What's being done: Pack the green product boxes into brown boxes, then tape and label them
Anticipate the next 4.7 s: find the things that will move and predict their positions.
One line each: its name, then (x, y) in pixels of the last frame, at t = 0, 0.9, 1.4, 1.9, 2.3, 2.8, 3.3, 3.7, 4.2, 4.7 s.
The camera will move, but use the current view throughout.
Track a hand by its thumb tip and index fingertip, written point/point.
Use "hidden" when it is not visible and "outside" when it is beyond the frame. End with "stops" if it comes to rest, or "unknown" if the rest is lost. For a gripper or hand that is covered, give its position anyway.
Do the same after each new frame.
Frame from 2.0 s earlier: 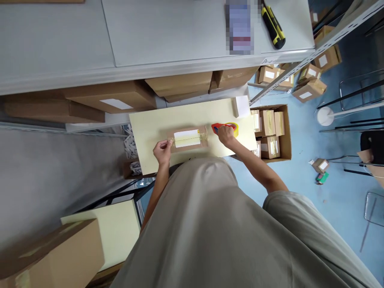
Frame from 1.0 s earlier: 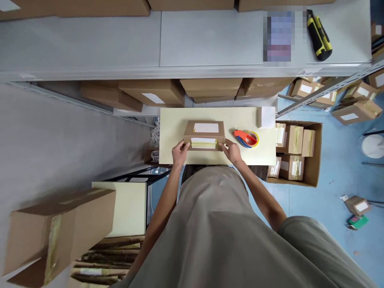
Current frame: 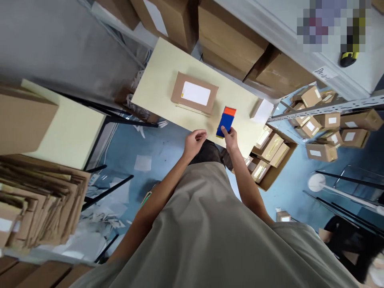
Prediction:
orange and blue tape dispenser: (226, 122) (214, 148) (210, 153) (226, 148) (230, 125) (229, 121) (228, 125) (209, 128) (238, 125) (218, 110)
left hand: (206, 135)/(206, 132) (206, 145)/(203, 134) (201, 145)/(200, 145) (190, 133)/(189, 133) (193, 116)/(192, 117) (193, 112)/(192, 111) (200, 102)/(189, 99) (192, 101)/(183, 89) (195, 101)/(186, 91) (191, 96)/(184, 82)
right hand: (221, 125)/(221, 127) (212, 158)/(215, 151) (211, 162)/(214, 155) (226, 154)/(231, 149) (227, 132)/(234, 127) (224, 128)/(230, 127) (222, 131)/(228, 129) (203, 135)/(206, 132) (229, 129)/(232, 130) (210, 118)/(211, 114)

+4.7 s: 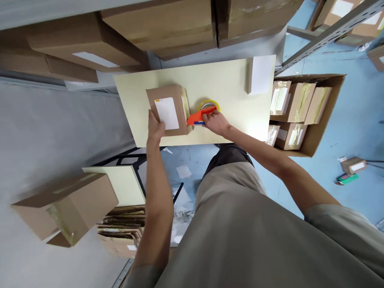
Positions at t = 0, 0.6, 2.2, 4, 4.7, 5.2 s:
small brown cardboard box: (169, 110) (167, 113) (157, 124) (181, 133) (187, 141) (167, 130)
orange and blue tape dispenser: (203, 114) (203, 135) (204, 101) (211, 97) stops
left hand: (170, 116)/(157, 104) (190, 106)/(168, 91) (189, 132)/(189, 119) (168, 137)/(170, 135) (179, 140)/(184, 137) (167, 145)/(162, 135)
right hand: (203, 123)/(203, 116) (208, 138)/(205, 137) (204, 112)/(206, 101) (208, 122)/(213, 132) (202, 130)/(209, 134) (202, 129)/(194, 120)

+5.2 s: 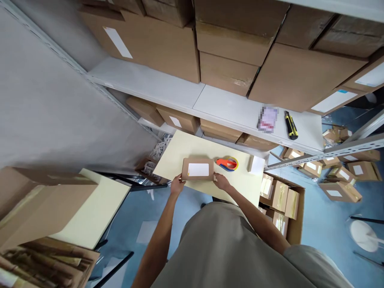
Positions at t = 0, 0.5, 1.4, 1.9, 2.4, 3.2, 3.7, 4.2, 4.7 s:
small brown cardboard box: (198, 170) (197, 171) (199, 169) (199, 169) (215, 167) (227, 166) stops
orange and blue tape dispenser: (227, 164) (225, 163) (229, 101) (234, 104) stops
left hand: (185, 181)/(185, 173) (210, 173)/(213, 167) (230, 132)/(228, 120) unknown
right hand: (216, 180)/(212, 173) (224, 168)/(224, 163) (229, 113)/(231, 102) (224, 137)/(226, 128) unknown

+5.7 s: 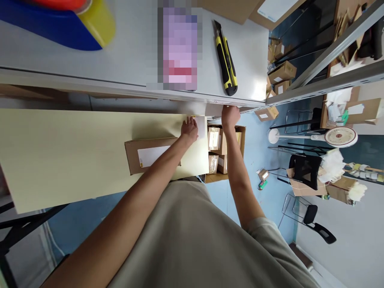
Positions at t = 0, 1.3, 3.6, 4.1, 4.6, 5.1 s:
white adhesive label: (214, 110) (167, 210) (145, 205) (148, 192) stops
left hand: (197, 135)/(194, 119) (158, 251)/(159, 246) unknown
right hand: (228, 103)/(225, 107) (174, 201)/(179, 191) (152, 215)/(160, 207) (145, 209)/(145, 208) (168, 189)/(170, 187) (165, 190)/(171, 189)

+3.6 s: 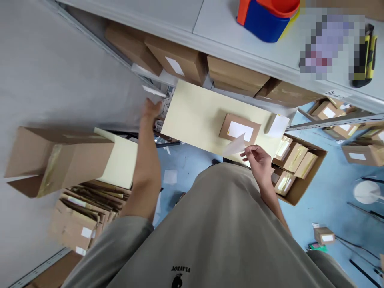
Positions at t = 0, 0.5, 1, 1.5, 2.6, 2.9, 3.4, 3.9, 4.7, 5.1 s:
white adhesive label: (235, 146) (237, 141) (233, 144) (232, 147) (237, 130) stops
right hand: (246, 148)/(245, 152) (234, 148)/(232, 149) (251, 146)/(248, 149) (246, 147)/(245, 153) (249, 132)/(248, 136) (250, 132)/(248, 136) (249, 132)/(249, 134) (230, 138)/(242, 125) (220, 149)/(226, 131) (240, 151)/(251, 139)

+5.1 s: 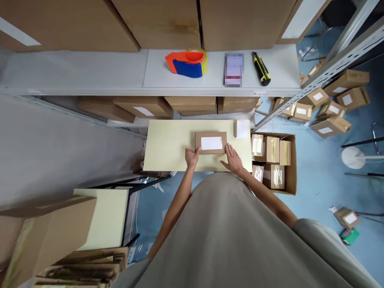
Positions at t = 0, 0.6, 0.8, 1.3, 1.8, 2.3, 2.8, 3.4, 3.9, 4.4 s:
small brown cardboard box: (211, 142) (219, 159) (218, 162) (244, 171) (290, 185) (277, 182) (277, 182) hidden hidden hidden
left hand: (200, 148)/(195, 149) (203, 156)/(202, 155) (203, 161)/(203, 160) (229, 164)/(231, 160) (274, 171)/(282, 168) (221, 177)/(225, 172) (169, 192)/(166, 181) (112, 235)/(106, 231) (116, 266)/(105, 265) outside
right hand: (220, 160)/(225, 146) (234, 155)/(234, 157) (233, 159)/(233, 163) (260, 178)/(255, 186) (290, 202)/(284, 198) (249, 181)/(247, 180) (182, 176)/(185, 172) (95, 212)/(109, 206) (88, 258)/(101, 249) outside

